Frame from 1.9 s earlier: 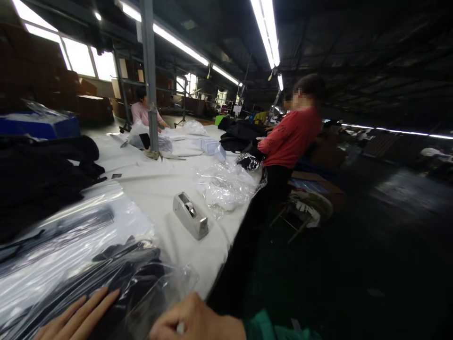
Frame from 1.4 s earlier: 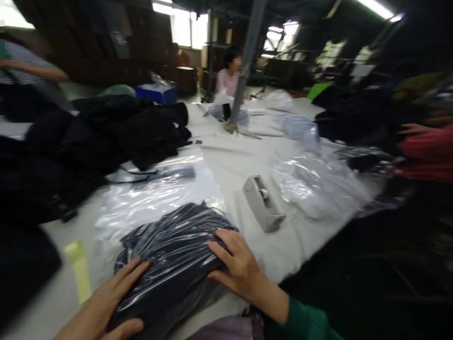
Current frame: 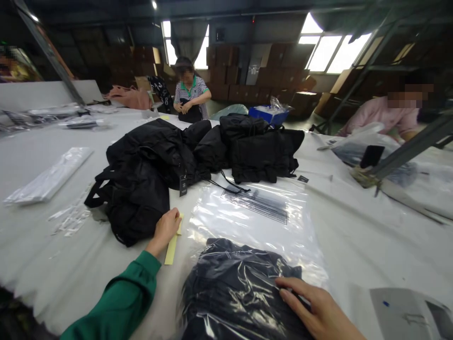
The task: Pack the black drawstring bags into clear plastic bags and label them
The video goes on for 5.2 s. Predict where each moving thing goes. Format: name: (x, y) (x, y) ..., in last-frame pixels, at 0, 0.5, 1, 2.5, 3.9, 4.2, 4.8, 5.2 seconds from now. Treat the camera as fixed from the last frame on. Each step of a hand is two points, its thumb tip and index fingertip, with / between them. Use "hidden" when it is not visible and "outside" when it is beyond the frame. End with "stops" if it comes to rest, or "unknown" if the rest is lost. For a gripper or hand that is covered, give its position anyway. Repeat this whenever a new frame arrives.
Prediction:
black bag packed in clear plastic: (241, 293) (252, 335) stops
yellow strip of barcode labels: (172, 246) (189, 230) (234, 297) (245, 273) (205, 284) (203, 282) (193, 238) (184, 231)
white barcode sticker: hidden hidden hidden hidden (247, 296) (248, 293) (262, 289) (294, 287)
left hand: (182, 219)/(182, 218) (196, 232)/(203, 220) (236, 283)/(222, 271) (258, 298)/(252, 288) (237, 281)/(207, 283) (230, 268)/(206, 280) (204, 228)/(204, 223) (259, 296)/(266, 286)
right hand: (280, 287)/(271, 280) (292, 275)/(278, 254) outside/(233, 315) (258, 293)/(258, 295) (258, 299)/(258, 304) (257, 293)/(258, 301) (271, 286)/(270, 295) (297, 283)/(299, 291)

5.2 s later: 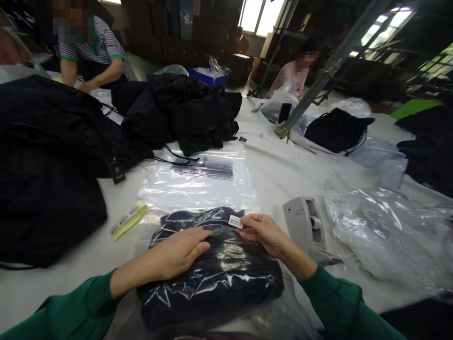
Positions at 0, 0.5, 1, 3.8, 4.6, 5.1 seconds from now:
white barcode sticker: (236, 222) (216, 227) (214, 225) hidden hidden hidden
left hand: (209, 241)/(216, 230) (213, 274)/(222, 243) (216, 273)/(223, 244) unknown
right hand: (237, 218)/(240, 222) (218, 223)/(226, 230) (215, 221)/(225, 227) unknown

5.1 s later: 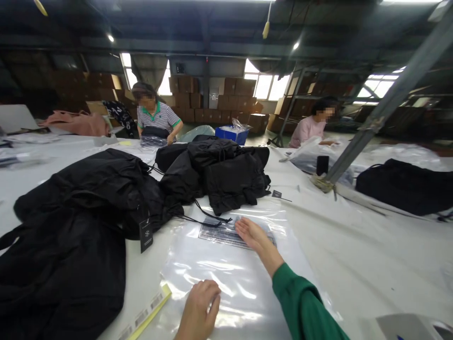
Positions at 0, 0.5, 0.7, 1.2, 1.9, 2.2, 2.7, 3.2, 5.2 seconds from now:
black drawstring bag with handles: (235, 181) (238, 174) (252, 235) hidden hidden hidden hidden hidden outside
right hand: (242, 217)/(241, 216) (245, 179)/(244, 183) (264, 191)/(270, 193) unknown

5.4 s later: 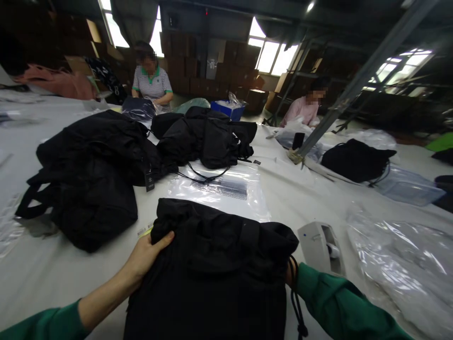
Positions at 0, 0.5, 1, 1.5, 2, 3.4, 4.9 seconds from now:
black drawstring bag with handles: (211, 279) (213, 326) (213, 317) (216, 320) (218, 297) (218, 259) (218, 259)
left hand: (175, 231)/(174, 232) (186, 255)/(176, 265) (182, 257)/(175, 267) (217, 241)/(216, 239) (210, 252)/(210, 254) (205, 218)/(205, 196) (184, 197)/(182, 196)

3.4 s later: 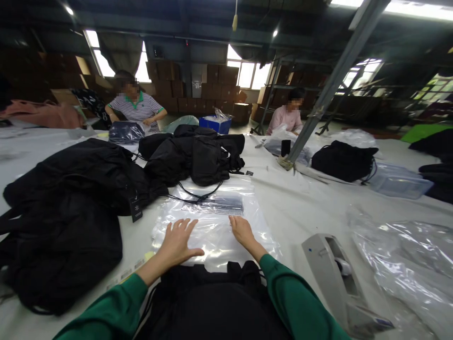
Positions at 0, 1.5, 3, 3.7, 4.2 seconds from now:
clear plastic bag: (211, 231) (218, 232) (212, 242) (216, 255) (212, 256)
left hand: (197, 247)/(195, 221) (171, 225)/(169, 225) (154, 272)/(152, 284) (174, 280)/(178, 268) (162, 300)/(168, 302)
right hand: (229, 218)/(229, 225) (268, 220)/(271, 225) (270, 284)/(270, 289) (272, 303)/(263, 302) (272, 324)/(266, 334)

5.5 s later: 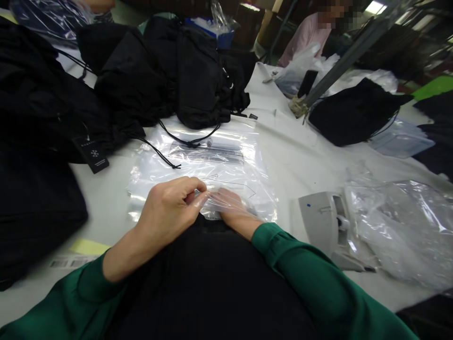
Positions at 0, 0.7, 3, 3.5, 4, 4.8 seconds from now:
black drawstring bag with handles: (209, 288) (209, 288) (207, 293) (207, 284) (208, 276) (203, 281)
clear plastic bag: (209, 194) (213, 197) (207, 267) (208, 271) (209, 275) (206, 309)
left hand: (207, 191)/(205, 194) (205, 201)/(209, 205) unknown

